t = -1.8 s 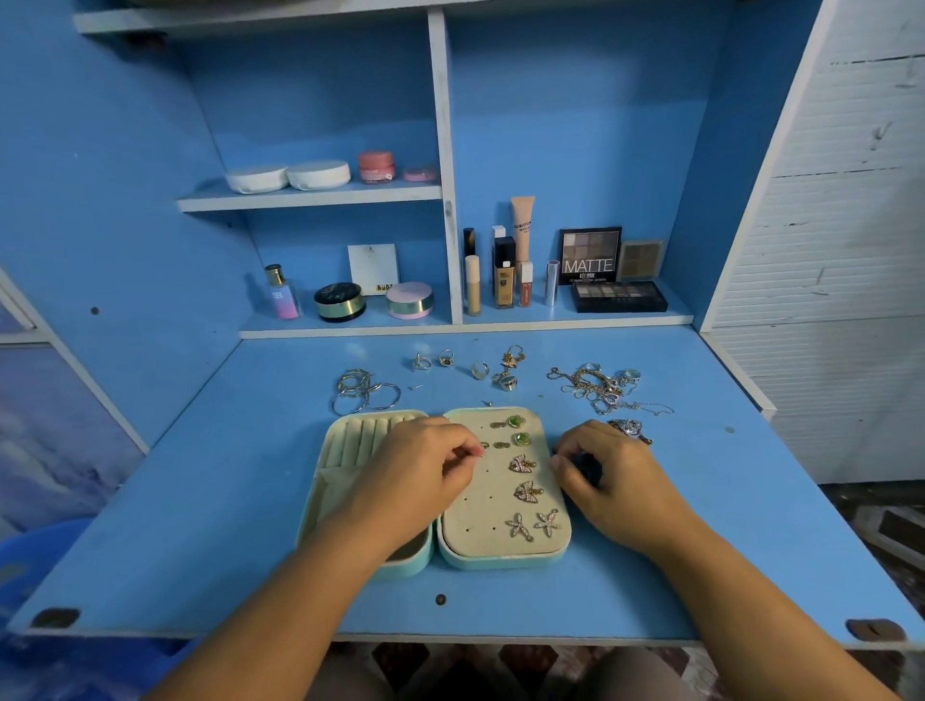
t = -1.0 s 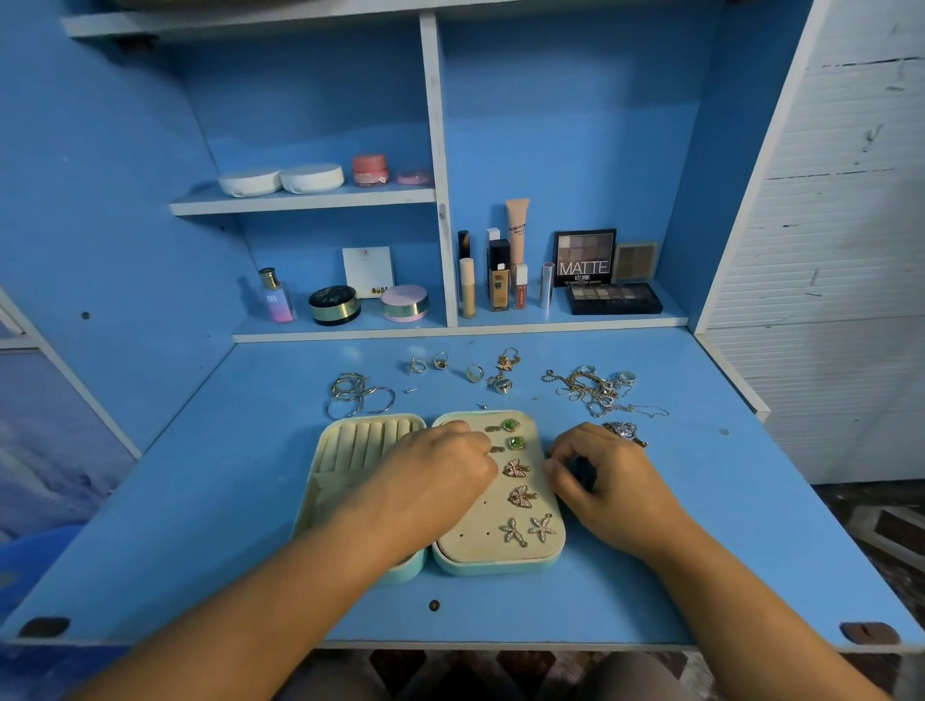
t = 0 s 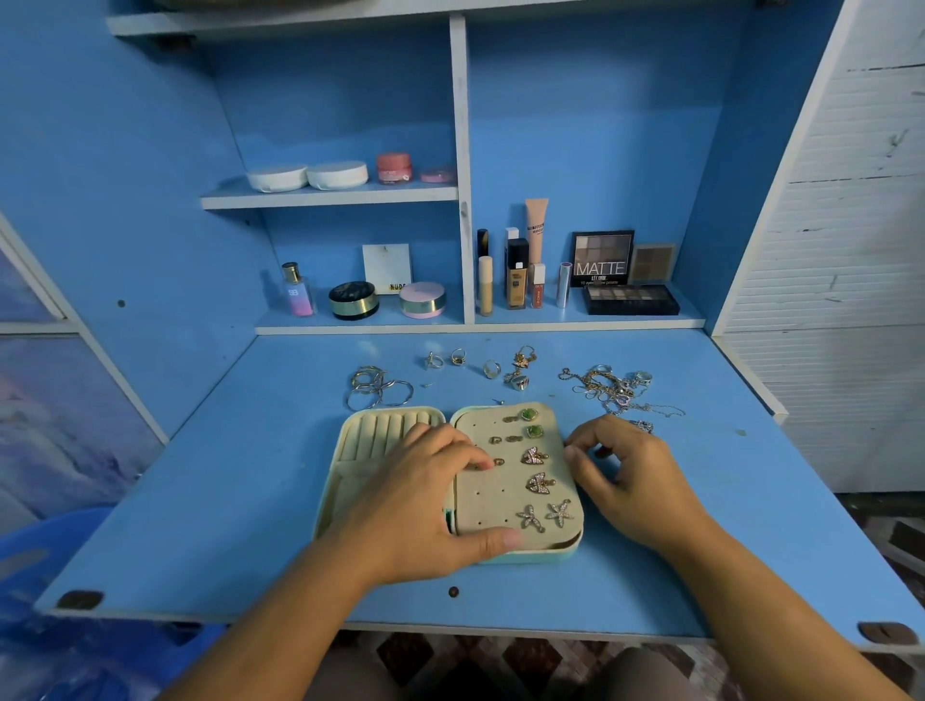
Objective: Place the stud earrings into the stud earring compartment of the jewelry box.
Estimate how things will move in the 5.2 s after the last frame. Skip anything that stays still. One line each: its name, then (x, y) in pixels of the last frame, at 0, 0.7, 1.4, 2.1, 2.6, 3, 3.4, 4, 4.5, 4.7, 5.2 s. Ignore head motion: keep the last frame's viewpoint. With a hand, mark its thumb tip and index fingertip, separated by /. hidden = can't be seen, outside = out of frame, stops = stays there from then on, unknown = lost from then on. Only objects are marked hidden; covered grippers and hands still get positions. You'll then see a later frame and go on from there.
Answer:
jewelry box with hinged earring panel: (515, 478) (506, 456) (459, 444) stops
left hand: (522, 540)/(503, 451) (517, 545)/(497, 436) (462, 521)/(455, 444) stops
right hand: (566, 450)/(567, 456) (550, 418)/(549, 425) (578, 389)/(570, 378) (534, 389)/(533, 389) (528, 434)/(514, 428) (504, 448)/(500, 441) (505, 449)/(510, 447) (516, 472)/(516, 470) (524, 460)/(521, 455) (505, 454)/(500, 448) (522, 473)/(527, 473)

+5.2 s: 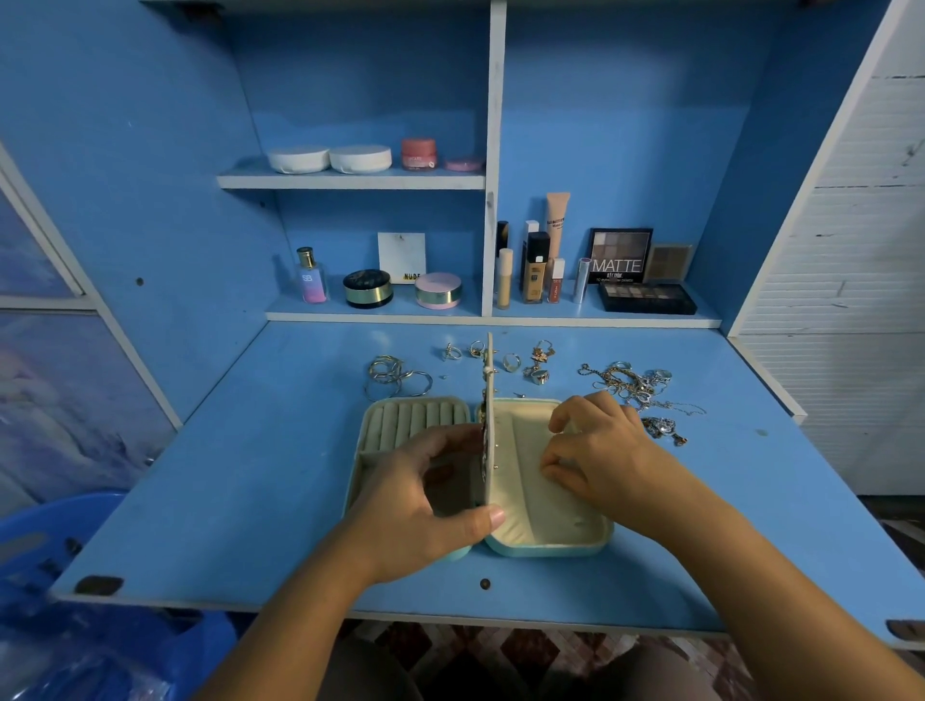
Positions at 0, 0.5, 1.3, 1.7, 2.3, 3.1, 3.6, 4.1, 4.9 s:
right hand: (549, 467)/(554, 467) (569, 468)/(562, 461) (521, 435)/(519, 433) (503, 425)/(502, 422) (503, 424)/(502, 422) (503, 425)/(503, 426) (507, 421)/(506, 429) (501, 431)/(495, 427) (495, 429)/(490, 428)

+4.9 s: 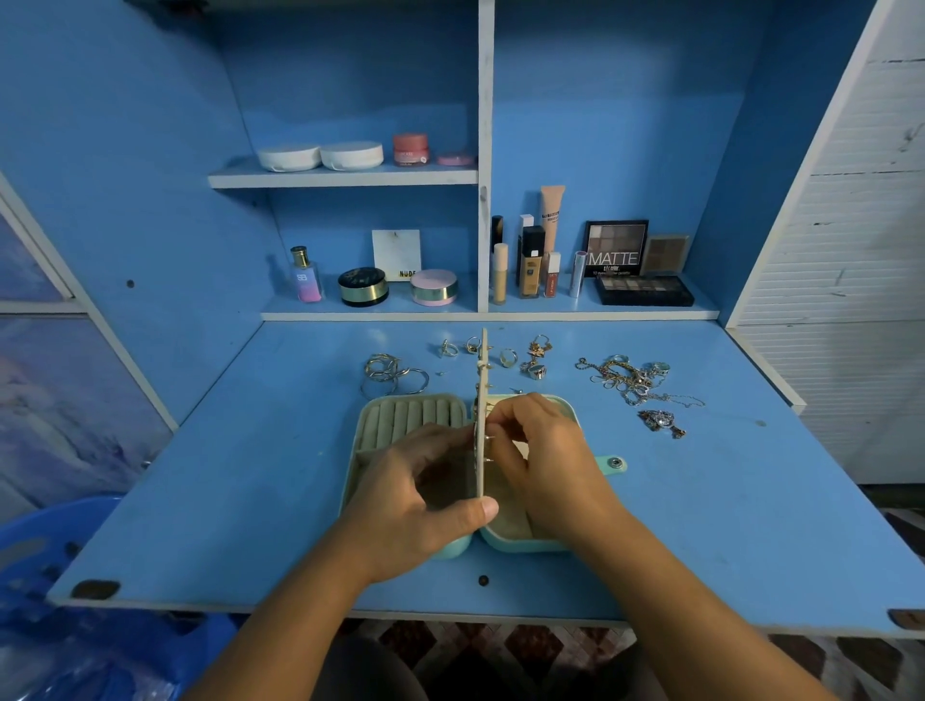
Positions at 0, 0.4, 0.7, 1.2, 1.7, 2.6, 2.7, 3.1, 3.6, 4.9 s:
jewelry box with hinged earring panel: (481, 429) (487, 429) (506, 431) (541, 464) stops
left hand: (491, 498)/(496, 440) (496, 504)/(497, 441) (517, 514)/(499, 430) (536, 542)/(516, 451) (512, 475)/(500, 432) (440, 369)/(441, 373) (436, 366)/(439, 374) (455, 353)/(461, 363) (469, 423)/(470, 431) (528, 451)/(527, 459)
right hand: (491, 425)/(486, 424) (492, 422)/(491, 432) (555, 395)/(526, 381) (574, 511)/(580, 418) (589, 416)/(572, 399) (583, 429)/(571, 401) (587, 421)/(573, 400) (555, 356)/(545, 355) (532, 354)/(535, 355) (610, 459)/(600, 447)

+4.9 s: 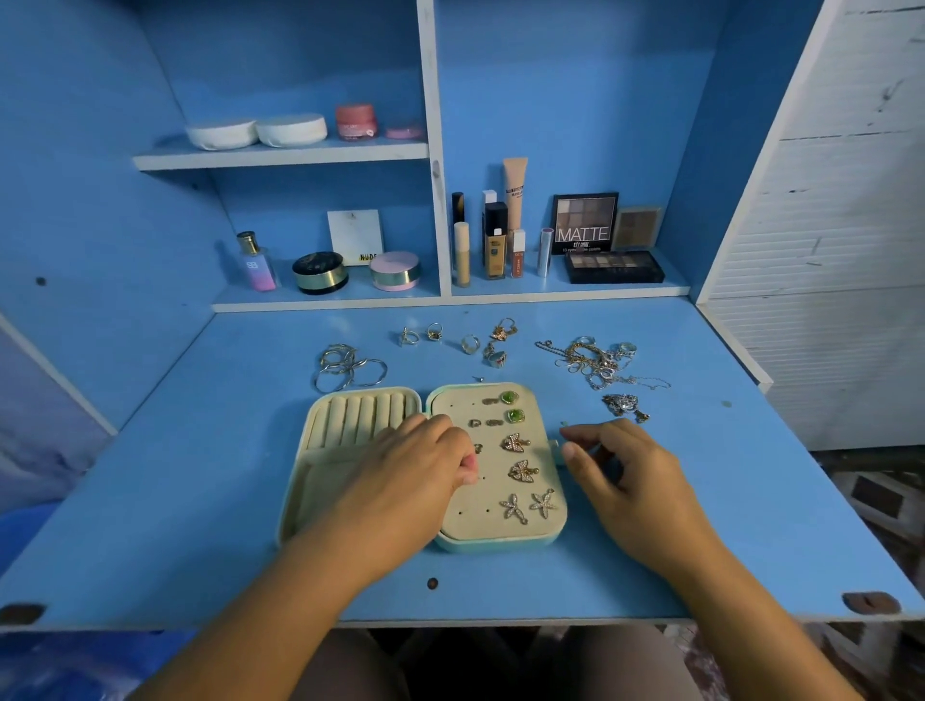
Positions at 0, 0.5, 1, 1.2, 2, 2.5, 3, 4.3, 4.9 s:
jewelry box with hinged earring panel: (496, 463) (496, 463) (496, 463) (494, 457) (456, 430) (437, 425) (427, 428) (432, 428) (435, 428)
left hand: (478, 447)/(479, 453) (484, 450)/(484, 460) (506, 519)/(485, 467) (512, 543)/(488, 465) (461, 505)/(452, 446) (436, 499)/(433, 449) stops
right hand: (566, 449)/(557, 438) (554, 445)/(548, 446) (555, 443)/(550, 448) (555, 430)/(551, 438) (598, 414)/(579, 406) (569, 423)/(563, 420) (576, 425)/(582, 436) (492, 461)/(487, 460) (493, 462)/(502, 463)

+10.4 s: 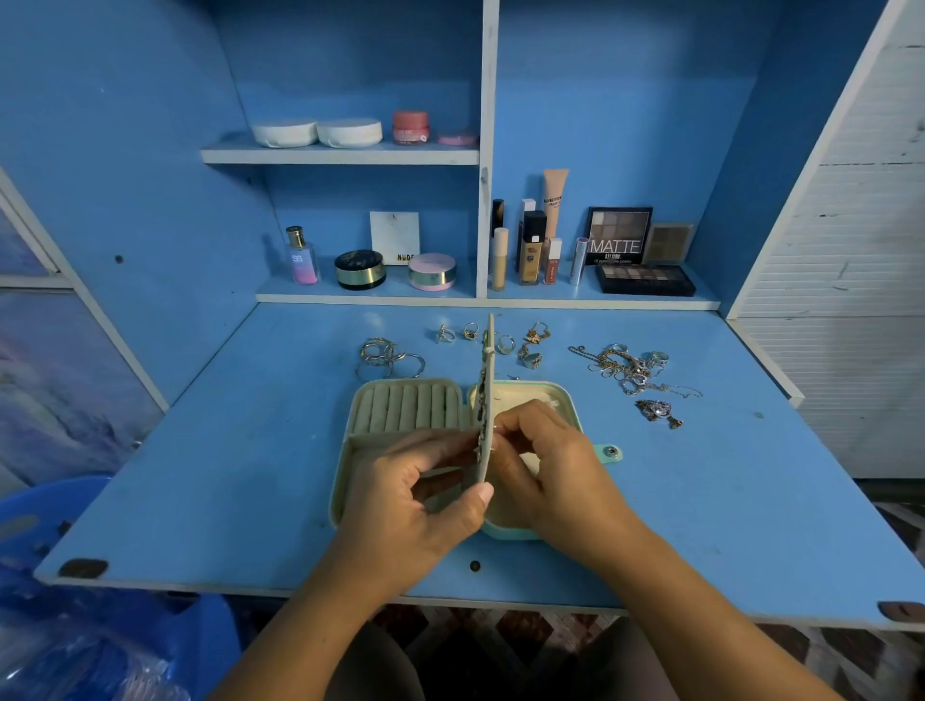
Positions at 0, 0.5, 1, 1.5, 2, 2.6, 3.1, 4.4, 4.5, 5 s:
jewelry box with hinged earring panel: (486, 413) (486, 414) (500, 416) (538, 442) (537, 454) stops
tiny silver stud earring: hidden hidden hidden hidden (516, 376) (516, 376) hidden (502, 434) stops
left hand: (486, 479)/(490, 437) (486, 480)/(488, 436) (505, 496)/(493, 432) (536, 523)/(518, 447) (539, 512)/(516, 450) (510, 365)/(516, 362) (521, 373)/(521, 374) (502, 435)/(509, 432) stops
right hand: (490, 439)/(489, 442) (491, 438)/(487, 438) (528, 429)/(515, 377) (595, 486)/(580, 443) (606, 424)/(599, 414) (588, 417)/(580, 388) (588, 414)/(580, 386) (611, 341)/(609, 345) (615, 340)/(610, 346) (598, 323)/(610, 336)

